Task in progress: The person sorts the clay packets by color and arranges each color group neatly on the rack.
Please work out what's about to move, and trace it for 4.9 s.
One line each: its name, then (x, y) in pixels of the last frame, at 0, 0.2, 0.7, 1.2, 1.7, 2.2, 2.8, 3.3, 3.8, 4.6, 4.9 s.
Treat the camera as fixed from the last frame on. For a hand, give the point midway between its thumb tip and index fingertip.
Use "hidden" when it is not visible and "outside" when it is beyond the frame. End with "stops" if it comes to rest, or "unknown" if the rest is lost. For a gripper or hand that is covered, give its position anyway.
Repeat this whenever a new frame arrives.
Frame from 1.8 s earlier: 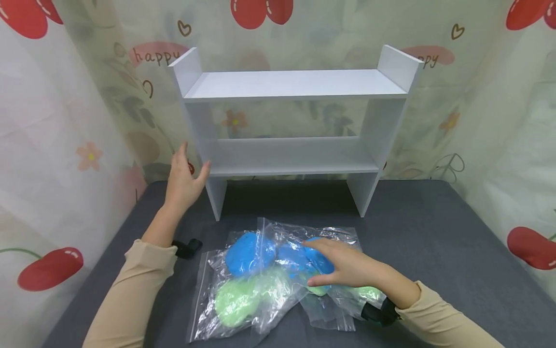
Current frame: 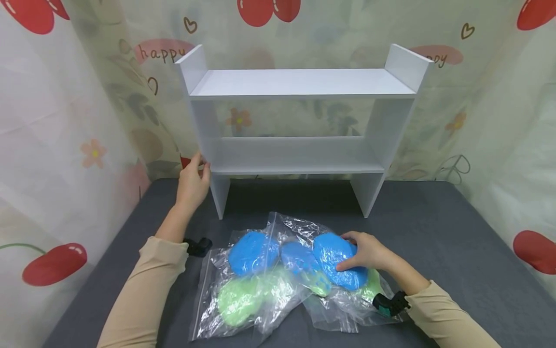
large blue clay packet with crumbs: (328, 260) (328, 259) (328, 257) (324, 249) (322, 240) (322, 232) (322, 215) (315, 201) (307, 178) (296, 112) (291, 96)
right hand: (337, 249) (336, 248) (337, 244) (337, 233) (336, 228) (338, 220) (342, 203) (342, 190) (338, 170) (333, 106) (327, 89)

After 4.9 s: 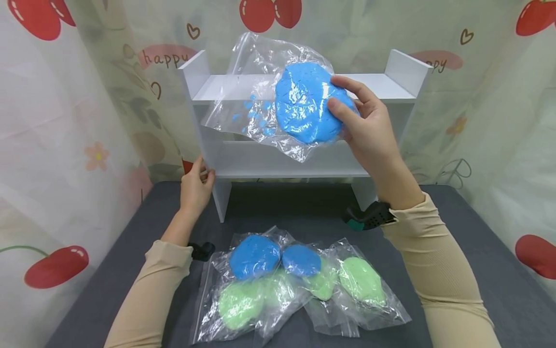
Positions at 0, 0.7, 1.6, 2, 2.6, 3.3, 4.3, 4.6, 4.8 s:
large blue clay packet with crumbs: (292, 101) (268, 84) (239, 83) (232, 82) stops
right hand: (328, 94) (296, 74) (260, 87) (254, 89) (251, 93) (261, 97) (285, 154) (292, 173) (297, 183)

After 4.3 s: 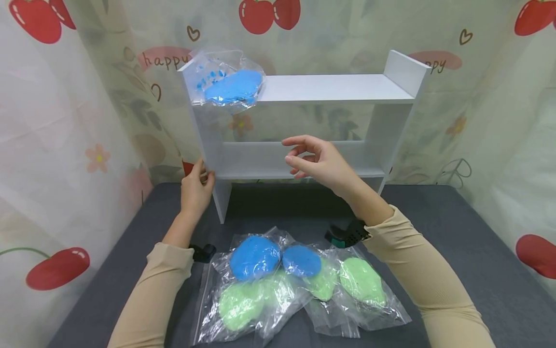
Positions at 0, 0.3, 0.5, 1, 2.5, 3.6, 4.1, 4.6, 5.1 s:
small blue clay packet: (301, 261) (301, 261) (301, 261) (301, 261) (301, 260) (304, 263) (306, 256) (308, 243) (310, 236)
right hand: (284, 154) (291, 174) (297, 184) (306, 208) (302, 255) (306, 252) (310, 244) (313, 233) (317, 227)

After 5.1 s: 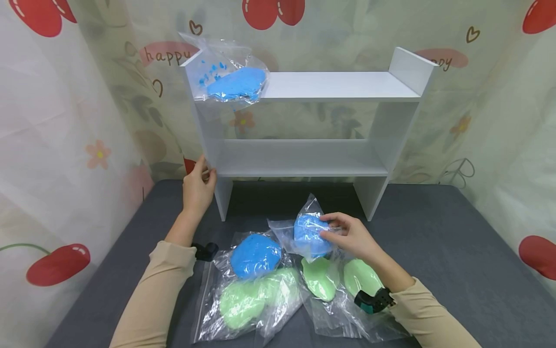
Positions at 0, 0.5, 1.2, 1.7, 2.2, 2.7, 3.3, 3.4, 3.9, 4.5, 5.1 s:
small blue clay packet: (312, 235) (312, 229) (312, 218) (313, 207) (315, 205) (322, 180) (328, 160) (329, 155) (327, 131) (326, 102) (319, 79)
right hand: (319, 226) (321, 220) (325, 217) (326, 212) (327, 210) (337, 189) (343, 170) (344, 166) (342, 143) (338, 112) (329, 89)

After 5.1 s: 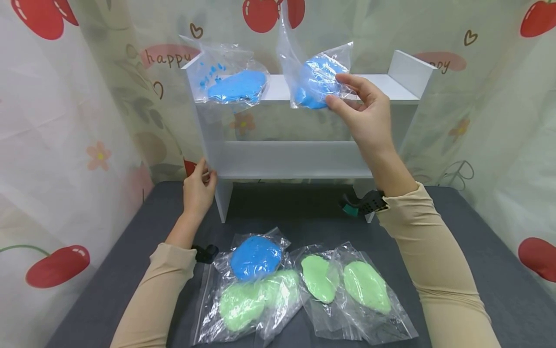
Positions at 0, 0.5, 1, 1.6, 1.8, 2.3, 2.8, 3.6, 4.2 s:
small blue clay packet: (319, 81) (309, 66) (298, 81) (293, 84) stops
right hand: (329, 91) (319, 75) (305, 86) (302, 84) (302, 84) (299, 86) (295, 86) (312, 95) (313, 135)

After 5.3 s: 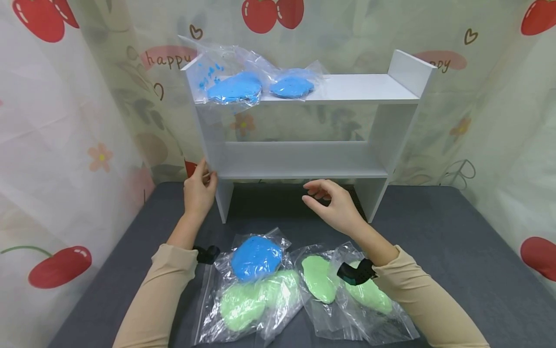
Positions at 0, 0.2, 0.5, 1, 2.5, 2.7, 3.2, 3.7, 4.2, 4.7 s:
right hand: (304, 193) (298, 201) (291, 211) (286, 225) (277, 236) (274, 237) (270, 239) (268, 242) stops

